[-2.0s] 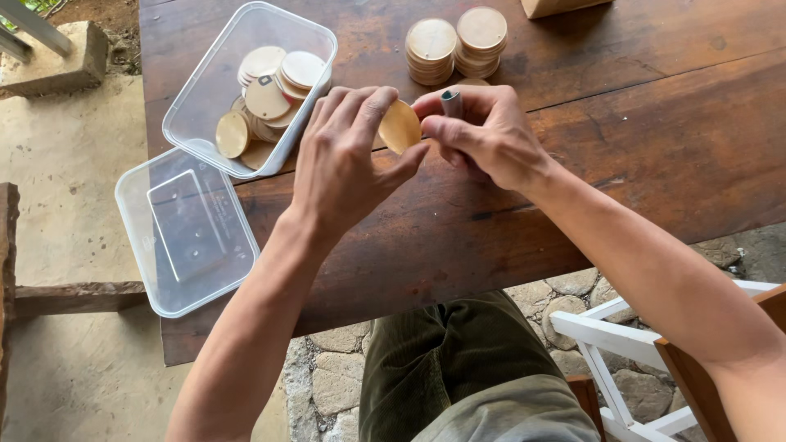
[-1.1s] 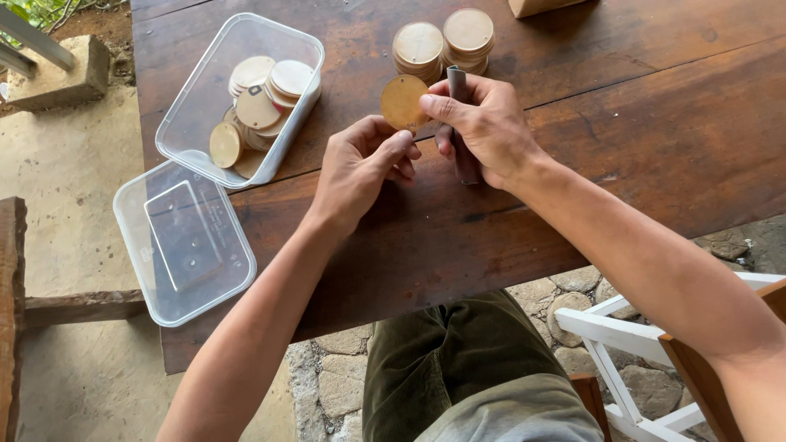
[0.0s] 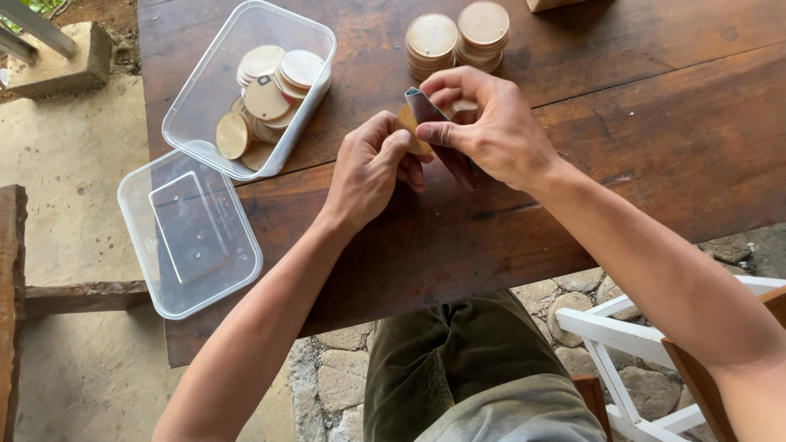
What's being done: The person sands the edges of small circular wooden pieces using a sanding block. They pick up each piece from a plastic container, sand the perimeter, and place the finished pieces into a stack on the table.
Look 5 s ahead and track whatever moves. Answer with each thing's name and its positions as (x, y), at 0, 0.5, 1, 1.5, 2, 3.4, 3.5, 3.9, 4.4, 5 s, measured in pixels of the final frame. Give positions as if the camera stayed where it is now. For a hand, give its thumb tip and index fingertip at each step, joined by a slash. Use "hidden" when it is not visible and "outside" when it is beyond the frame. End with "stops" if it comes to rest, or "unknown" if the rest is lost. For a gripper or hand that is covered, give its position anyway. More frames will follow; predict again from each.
folded maroon sandpaper: (440, 138) (444, 143) (445, 146) (442, 123) (435, 124) (454, 117) (453, 126) (452, 114) (439, 113) (443, 143)
round wooden disc: (415, 129) (423, 133) (430, 140) (434, 142) (432, 148) (424, 123) (420, 118) (427, 124) (419, 115) (430, 134)
left hand: (410, 133)/(414, 153) (410, 133)/(414, 152) (422, 140)/(427, 162) (423, 139)/(428, 161) (430, 148)/(437, 170) (414, 136)/(420, 153) (408, 129)/(416, 146) (421, 140)/(432, 147) (425, 136)/(432, 158) (420, 158)/(426, 165)
right hand: (417, 134)/(423, 91) (417, 136)/(415, 119) (410, 138)/(418, 126) (422, 97)/(443, 162) (415, 106)/(458, 139) (434, 101)/(434, 106) (438, 114)/(427, 98) (433, 93)/(432, 109) (426, 88)/(444, 140) (419, 136)/(415, 112)

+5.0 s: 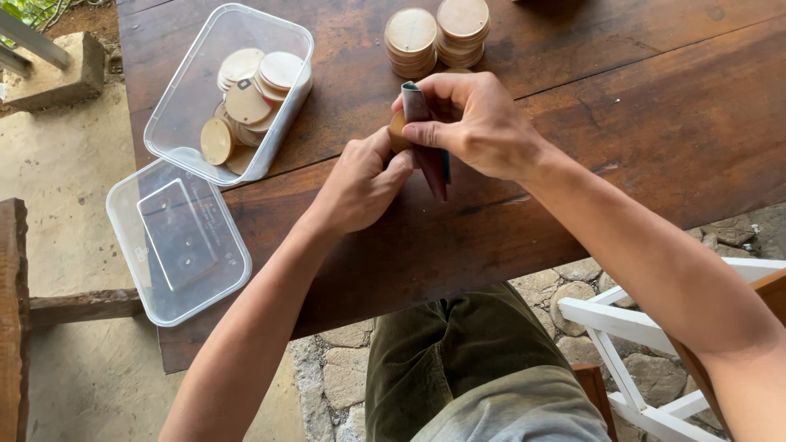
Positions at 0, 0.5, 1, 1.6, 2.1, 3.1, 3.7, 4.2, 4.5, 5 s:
folded maroon sandpaper: (425, 140) (434, 152) (428, 127) (428, 116) (487, 63) (465, 81) (458, 98) (441, 132) (449, 121) (448, 94)
round wooden disc: (405, 133) (403, 146) (408, 138) (392, 124) (460, 81) (438, 93) stops
round wooden disc: (216, 141) (216, 141) (216, 141) (216, 141) (216, 141) (214, 140) (200, 91) (392, 132) (396, 107) (394, 110)
left hand: (404, 156)/(410, 163) (408, 160)/(403, 172) (399, 148)/(384, 168) (381, 134)/(378, 155) (389, 142)/(380, 153) (234, 157)/(215, 127) (227, 107)/(175, 63) (411, 149)/(386, 98) (377, 114)/(384, 116) (380, 119)/(380, 141)
right hand: (400, 134)/(395, 110) (408, 148)/(399, 125) (409, 111)/(432, 132) (387, 157)/(388, 88) (446, 112)/(468, 37) (426, 144)/(441, 64) (439, 141)/(412, 90) (402, 139)/(403, 130) (407, 111)/(413, 112) (444, 97)/(438, 72)

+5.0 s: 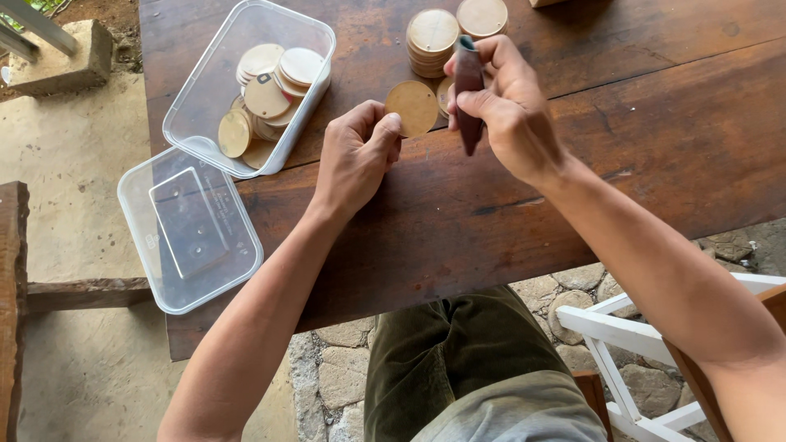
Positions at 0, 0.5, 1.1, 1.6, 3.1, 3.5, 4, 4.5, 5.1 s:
folded maroon sandpaper: (468, 95) (429, 132) (438, 142) (437, 148) (426, 115) (435, 111) (434, 123) (435, 125) (431, 107)
round wooden disc: (411, 108) (414, 133) (418, 135) (417, 137) (425, 132) (428, 131) (432, 143) (433, 143) (415, 118)
left hand: (398, 116)/(396, 138) (401, 134)/(399, 157) (403, 137)/(402, 153) (404, 134)/(406, 154) (408, 135)/(414, 147) (414, 133)/(423, 142) (422, 142)/(429, 150) (420, 138)/(429, 148) (398, 117)/(402, 136)
right hand: (463, 97)/(459, 72) (416, 133)/(408, 102) (420, 136)/(417, 121) (420, 147)/(413, 114) (416, 128)/(414, 105) (422, 109)/(417, 107) (421, 106)/(430, 122) (412, 111)/(418, 128) (442, 70)/(433, 144)

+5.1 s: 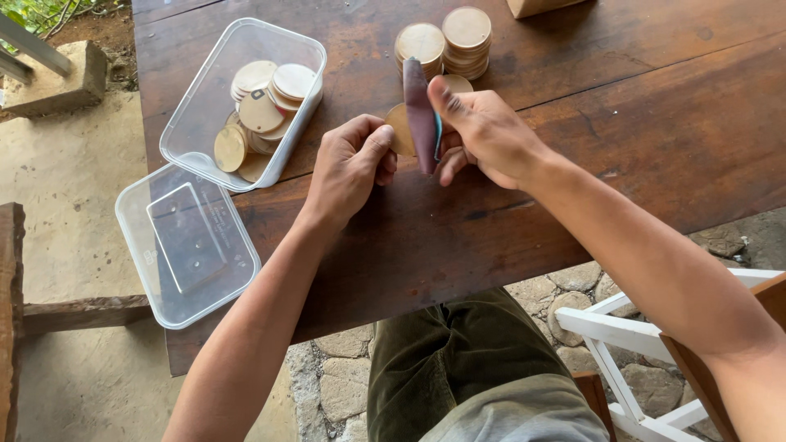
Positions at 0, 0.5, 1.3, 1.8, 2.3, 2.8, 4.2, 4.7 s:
folded maroon sandpaper: (421, 118) (423, 102) (423, 130) (420, 122) (424, 124) stops
round wooden disc: (407, 129) (425, 140) (415, 144) stops
left hand: (390, 128)/(394, 147) (415, 147)/(419, 165) (406, 145)/(412, 161) (398, 148)/(414, 159) (398, 161)/(413, 169) (402, 154)/(412, 169) (407, 146)/(409, 166) (398, 136)/(406, 168)
right hand: (431, 83)/(425, 154) (411, 100)/(423, 141) (412, 150)/(409, 136) (409, 136)/(431, 151) (409, 141)/(419, 142) (410, 141)/(418, 141) (404, 139)/(418, 144) (408, 142)/(408, 142)

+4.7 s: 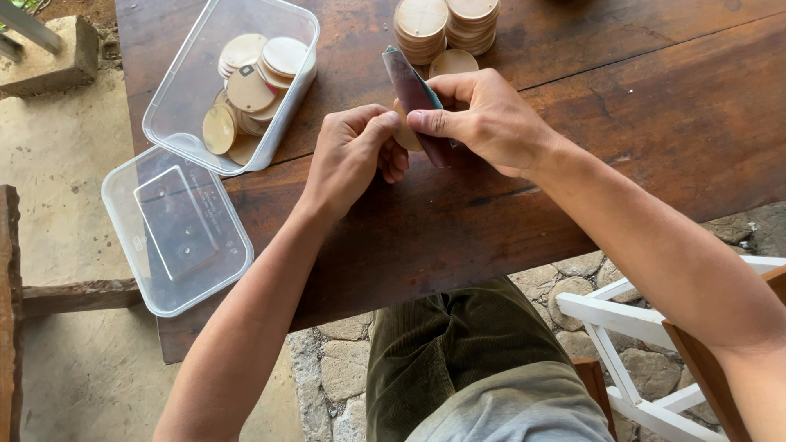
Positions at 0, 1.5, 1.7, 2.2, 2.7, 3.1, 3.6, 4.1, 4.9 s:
folded maroon sandpaper: (419, 106) (421, 89) (421, 101) (422, 102) (425, 93) (430, 79) (429, 83) (431, 90) (438, 93)
round wooden disc: (410, 125) (418, 129) (397, 101) (404, 113) (408, 111) (415, 119) (419, 123) (410, 115) (409, 113)
left hand: (396, 114)/(404, 148) (408, 121)/(417, 145) (393, 108)/(403, 127) (412, 123)/(411, 147) (410, 122)/(413, 142) (413, 131)/(412, 153) (412, 134)/(409, 156) (402, 129)/(401, 149) (398, 121)/(392, 139)
right hand: (406, 120)/(407, 121) (401, 102)/(430, 126) (404, 123)/(402, 95) (402, 126)/(404, 95) (402, 111)/(413, 102) (404, 83)/(425, 127) (404, 92)/(436, 123) (401, 96)/(422, 128) (412, 97)/(421, 126)

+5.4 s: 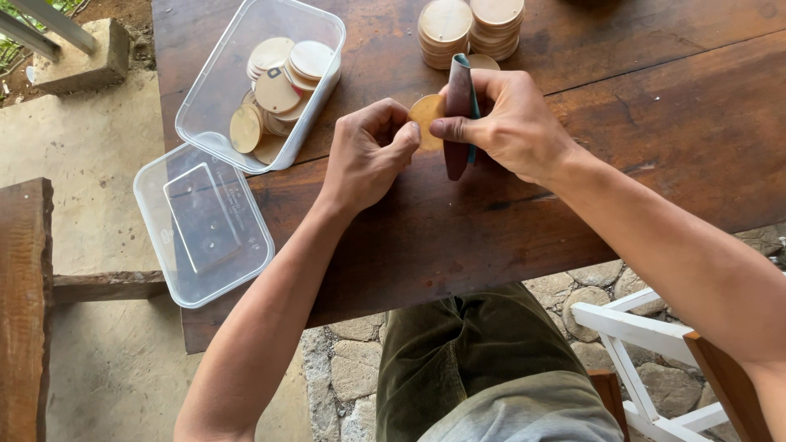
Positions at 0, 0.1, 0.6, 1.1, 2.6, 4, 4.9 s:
folded maroon sandpaper: (461, 117) (456, 108) (456, 101) (457, 90) (444, 106) (438, 116) hidden
round wooden disc: (430, 123) (430, 128) (436, 130) (443, 132) (404, 117) (413, 126) (406, 125)
left hand: (414, 128)/(410, 142) (420, 132)/(420, 147) (428, 138)/(432, 151) (424, 127)/(422, 142) (388, 107)/(394, 118) (402, 111)/(408, 125) (395, 113)/(399, 125)
right hand: (424, 127)/(441, 119) (426, 115)/(440, 116) (426, 104)/(443, 136) (441, 82)/(437, 107) (423, 91)/(429, 99) (418, 109)/(409, 113) (408, 127)/(410, 129)

